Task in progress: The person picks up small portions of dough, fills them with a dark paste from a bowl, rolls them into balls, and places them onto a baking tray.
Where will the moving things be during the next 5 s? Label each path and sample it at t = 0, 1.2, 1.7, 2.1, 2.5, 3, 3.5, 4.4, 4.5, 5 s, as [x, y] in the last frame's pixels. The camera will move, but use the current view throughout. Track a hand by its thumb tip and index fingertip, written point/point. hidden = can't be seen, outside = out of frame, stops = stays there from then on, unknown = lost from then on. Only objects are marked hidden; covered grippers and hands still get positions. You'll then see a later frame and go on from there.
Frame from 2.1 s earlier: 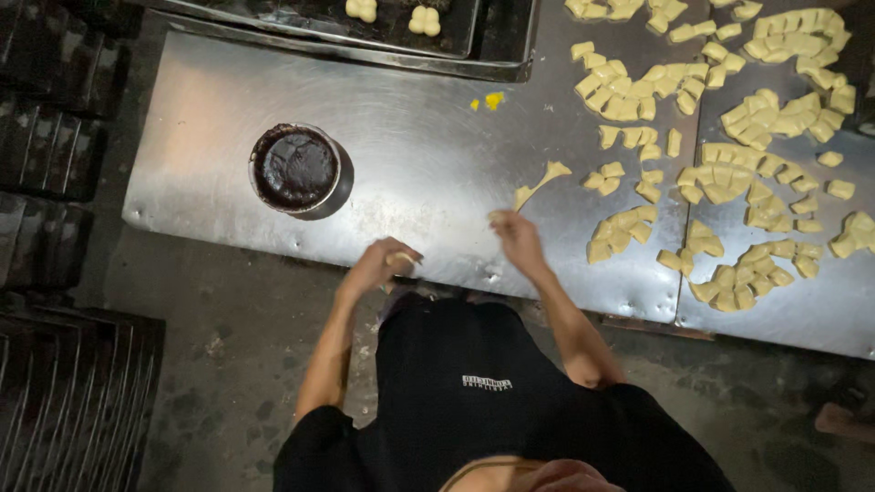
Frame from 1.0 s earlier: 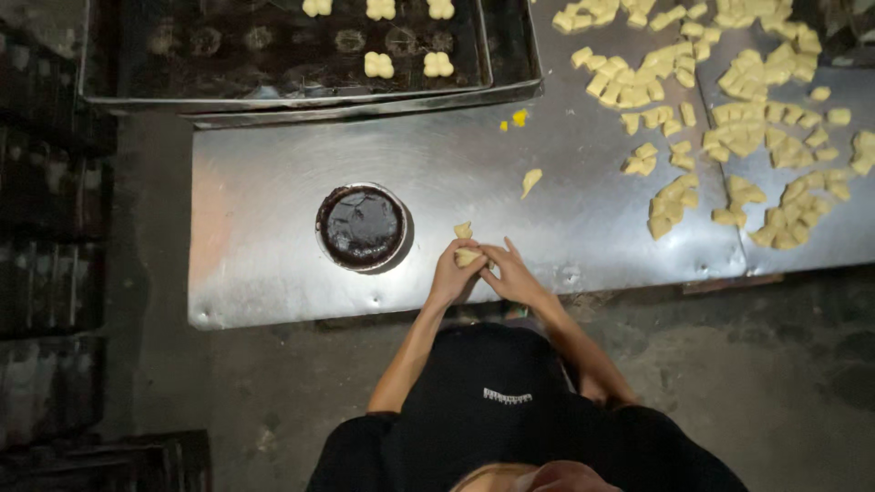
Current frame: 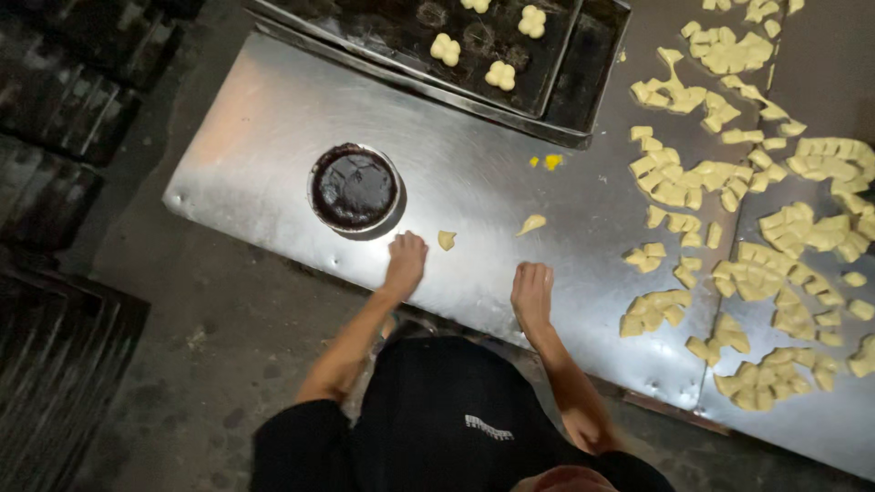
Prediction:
small dough ball: hidden [509, 273] [486, 214] stops
small dough ball: [446, 239] [450, 237] [441, 266] hidden hidden hidden hidden [450, 201] stops
small dough ball: [532, 223] [532, 223] [538, 231] hidden hidden hidden [539, 317] [478, 246] [473, 249] [372, 242]
left hand: [426, 258]/[423, 251] [446, 227]/[449, 218] [445, 272]/[441, 266] [453, 242]/[448, 237] [439, 238]/[435, 235] [439, 255]/[436, 250] [433, 277]/[431, 267] [471, 249]/[473, 243] [465, 254]/[468, 248] [365, 250]/[365, 245]
right hand: [516, 279]/[518, 272] [502, 274]/[512, 269] [535, 233]/[536, 227] [519, 273]/[526, 270] [521, 266]/[528, 263] [516, 288]/[519, 285] [530, 318]/[540, 308] [495, 259]/[492, 246] [478, 257]/[476, 241] [369, 230]/[365, 225]

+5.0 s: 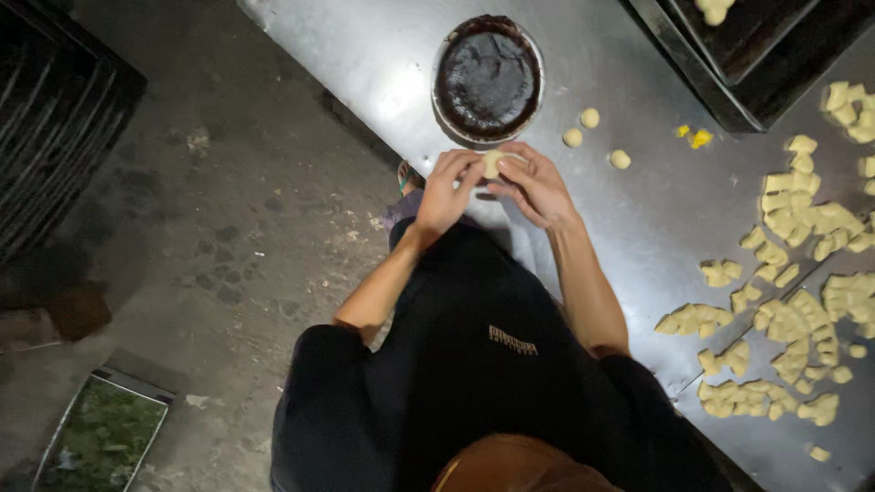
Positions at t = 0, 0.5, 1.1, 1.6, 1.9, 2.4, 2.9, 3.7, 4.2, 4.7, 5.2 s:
small dough ball: [619, 160] [619, 160] [619, 160] [619, 160] [619, 160] [619, 160] [619, 160] [616, 169] [537, 226] [491, 169] [462, 108]
small dough ball: [492, 164] [464, 114] [535, 167] [615, 273] [592, 265] [607, 211] [604, 221] [601, 237] [617, 201] stops
left hand: [481, 169]/[480, 162] [435, 129]/[436, 113] [526, 145]/[540, 128] [615, 290]/[638, 269] [592, 271]/[601, 265] [601, 236]/[614, 218] [616, 178]/[629, 150] [612, 175]/[621, 160] [529, 233]/[528, 221] [476, 183]/[477, 169] [439, 135]/[439, 116]
right hand: [507, 159]/[500, 147] [466, 109]/[463, 103] [567, 176]/[561, 166] [620, 278]/[629, 272] [621, 293]/[625, 283] [605, 229]/[610, 224] [574, 213]/[583, 208] [605, 237]/[624, 232] [535, 243]/[535, 218] [505, 166]/[501, 153] [472, 113]/[463, 103]

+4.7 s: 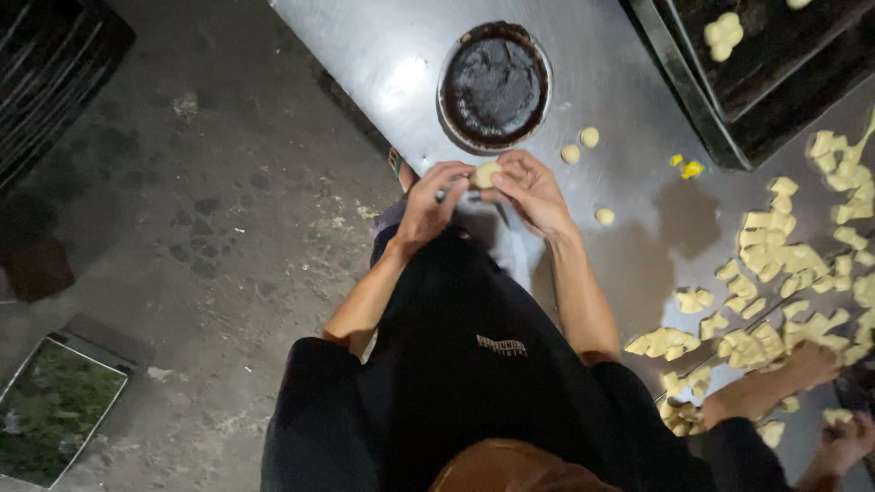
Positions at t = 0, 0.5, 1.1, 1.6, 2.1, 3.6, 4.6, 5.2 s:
small dough ball: [485, 175] [464, 114] [539, 199] [566, 298] [604, 266] [600, 265] [615, 238] [615, 238]
small dough ball: [570, 153] [570, 153] [570, 153] [570, 153] [570, 153] [505, 225] [495, 143] [523, 176]
left hand: [469, 188]/[472, 174] [437, 134]/[439, 114] [521, 179]/[534, 161] [566, 307]/[579, 285] [588, 305]/[606, 289] [517, 246]/[519, 228] [465, 163]/[462, 146] [505, 176]/[511, 153]
right hand: [500, 174]/[497, 160] [473, 116]/[464, 106] [545, 222]/[560, 195] [592, 318]/[595, 313] [607, 285]/[614, 279] [601, 274]/[616, 270] [503, 151]/[499, 138] [547, 175]/[536, 164]

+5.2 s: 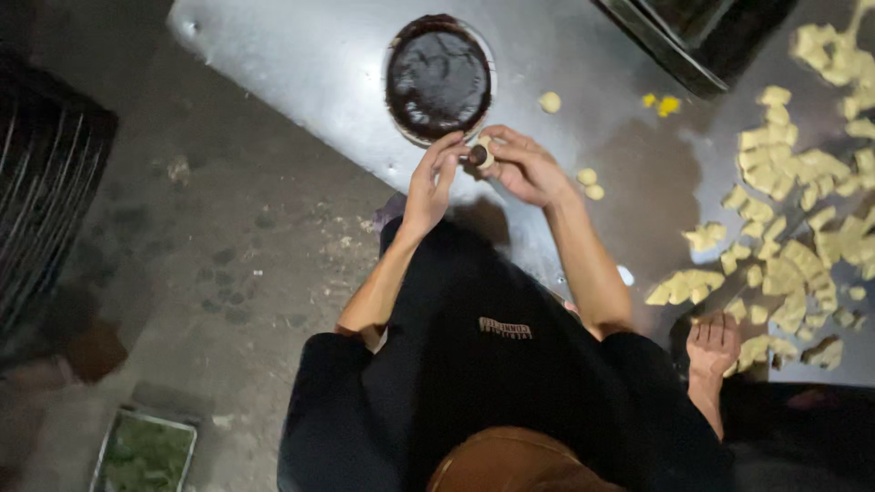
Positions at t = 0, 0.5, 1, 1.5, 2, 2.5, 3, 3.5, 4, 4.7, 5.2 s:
small dough ball: [550, 101] [550, 101] [550, 101] [550, 101] [547, 142] [544, 182] [512, 213] [504, 172] [486, 203] [498, 196] [433, 121]
small dough ball: [480, 156] [560, 234] [563, 236] [640, 201] [644, 246] hidden hidden hidden [601, 253] [586, 202] [586, 202]
left hand: [455, 162]/[454, 138] [556, 239]/[566, 219] [561, 231]/[565, 225] [640, 191]/[650, 184] [578, 123]/[592, 105] [564, 202]/[561, 183] [521, 230]/[522, 216] [512, 182]/[513, 170] [490, 221]/[491, 200] [495, 208]/[493, 190] [399, 148]/[397, 133]
right hand: [494, 151]/[481, 143] [566, 251]/[573, 233] [597, 252]/[596, 240] [652, 214]/[660, 206] [659, 252]/[668, 245] [638, 259]/[642, 257] [599, 246]/[602, 244] [613, 263]/[618, 259] [599, 265]/[622, 257] [501, 214]/[501, 192] [429, 125]/[420, 111]

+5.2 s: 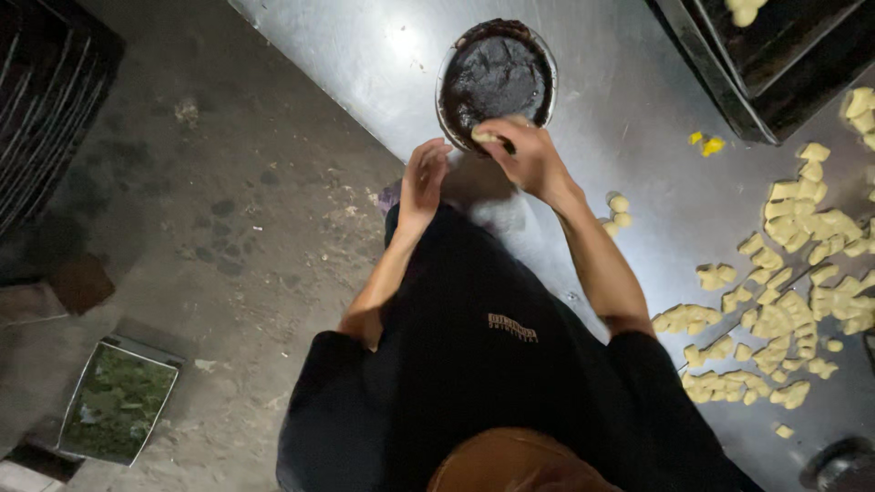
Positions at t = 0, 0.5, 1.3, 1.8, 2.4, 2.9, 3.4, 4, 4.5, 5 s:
small dough ball: [484, 137] [501, 150] [616, 323] [600, 295] [556, 215] hidden hidden hidden hidden [620, 240]
left hand: [444, 157]/[444, 140] [450, 158]/[454, 129] [581, 312]/[601, 288] [573, 278]/[578, 267] outside outside [530, 314]/[541, 309] [551, 235]/[563, 231] [577, 244]/[597, 228] [608, 238]/[638, 223]
right hand: [484, 146]/[479, 131] [510, 147]/[501, 139] [596, 305]/[606, 299] [591, 289]/[599, 284] [545, 206]/[556, 201] [544, 201]/[547, 196] [549, 242]/[556, 235] [580, 207]/[592, 207] [607, 296]/[611, 296] [607, 285]/[623, 282]

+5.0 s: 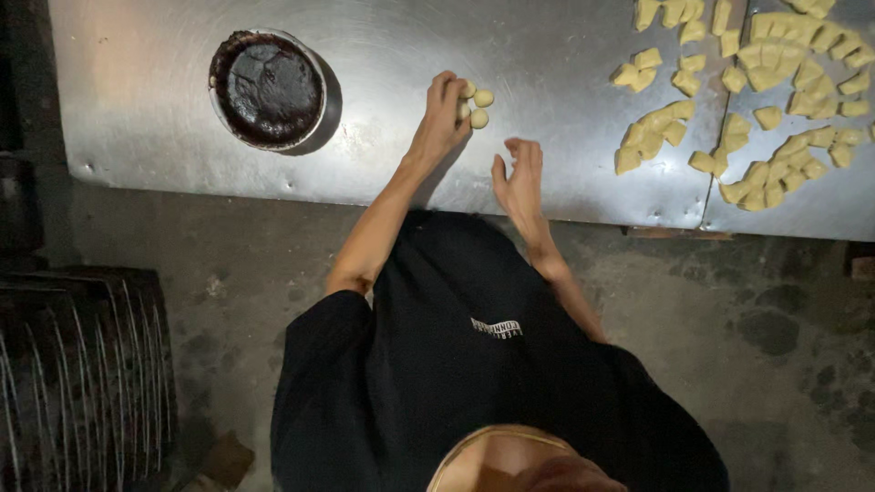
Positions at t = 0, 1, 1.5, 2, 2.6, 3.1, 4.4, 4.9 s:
small dough ball: [462, 111] [459, 115] [467, 119] hidden hidden outside stops
small dough ball: [483, 97] [469, 104] [477, 112] hidden hidden hidden outside outside
small dough ball: [479, 119] [468, 116] [476, 123] hidden hidden hidden outside outside
small dough ball: [466, 89] [457, 99] [467, 108] hidden hidden hidden outside outside
cut dough piece: hidden hidden hidden hidden hidden hidden [519, 167] [490, 127]
left hand: [467, 120]/[467, 85] [456, 120]/[462, 91] [467, 124]/[469, 99] [497, 110]/[497, 104] outside outside [416, 164]/[407, 147] [427, 134]/[421, 123]
right hand: [498, 158]/[507, 144] [462, 126]/[464, 92] [468, 137]/[470, 110] [513, 154]/[513, 136] [485, 127]/[482, 115] [486, 123]/[492, 112] [517, 180]/[529, 169] [484, 129]/[487, 123]

